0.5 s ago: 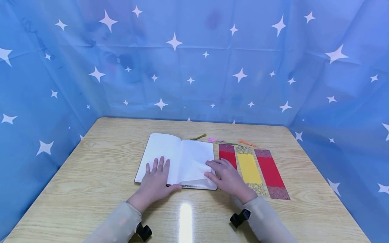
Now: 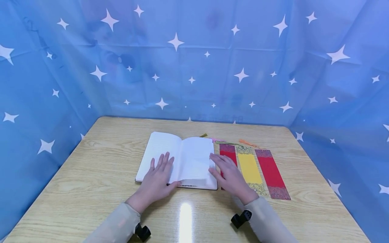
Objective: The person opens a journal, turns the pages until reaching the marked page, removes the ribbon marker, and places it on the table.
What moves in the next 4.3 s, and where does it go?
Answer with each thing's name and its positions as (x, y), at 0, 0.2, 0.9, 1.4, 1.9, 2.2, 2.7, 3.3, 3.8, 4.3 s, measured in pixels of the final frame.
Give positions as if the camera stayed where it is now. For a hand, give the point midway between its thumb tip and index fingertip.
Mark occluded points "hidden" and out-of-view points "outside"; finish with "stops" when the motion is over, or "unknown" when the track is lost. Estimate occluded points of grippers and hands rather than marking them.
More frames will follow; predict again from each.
left hand: (181, 170) (180, 168) (173, 164) (170, 170) (169, 173) (169, 173) (169, 173) (172, 173) (178, 173) (181, 173)
right hand: (214, 164) (217, 162) (214, 171) (215, 174) stops

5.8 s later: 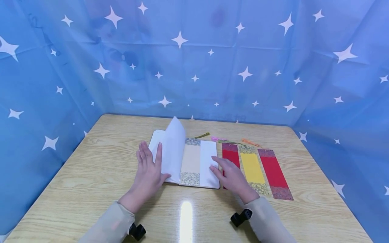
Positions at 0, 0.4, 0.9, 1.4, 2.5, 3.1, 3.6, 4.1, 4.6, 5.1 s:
cream bookmark with olive tassel: (191, 161) (191, 161) (191, 161) (191, 161) (190, 161) (192, 160) (193, 160) (198, 157) (206, 155) (216, 155)
left hand: (171, 161) (173, 167) (174, 170) (173, 171) unknown
right hand: (216, 164) (215, 165) (209, 165) (205, 165) (202, 167) (203, 163) (205, 161) (211, 160) (219, 159) (230, 159)

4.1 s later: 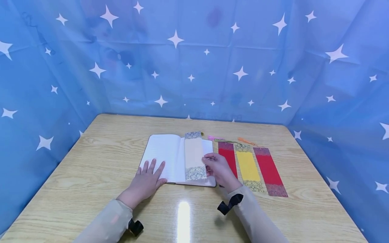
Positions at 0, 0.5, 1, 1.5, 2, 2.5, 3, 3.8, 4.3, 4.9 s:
cream bookmark with olive tassel: (194, 156) (202, 154) (212, 153) (221, 154) (233, 155) (244, 157) (255, 157) (276, 158) (284, 164) (292, 171)
right hand: (207, 159) (215, 157) (226, 157) (234, 157) (247, 159) (259, 161) (270, 161) (293, 163) unknown

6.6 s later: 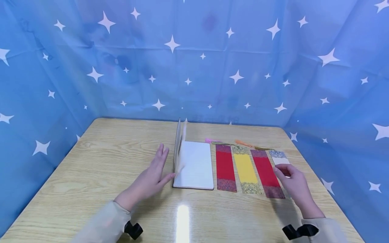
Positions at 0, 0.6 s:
left hand: (175, 161) (191, 180)
right hand: (279, 168) (263, 167)

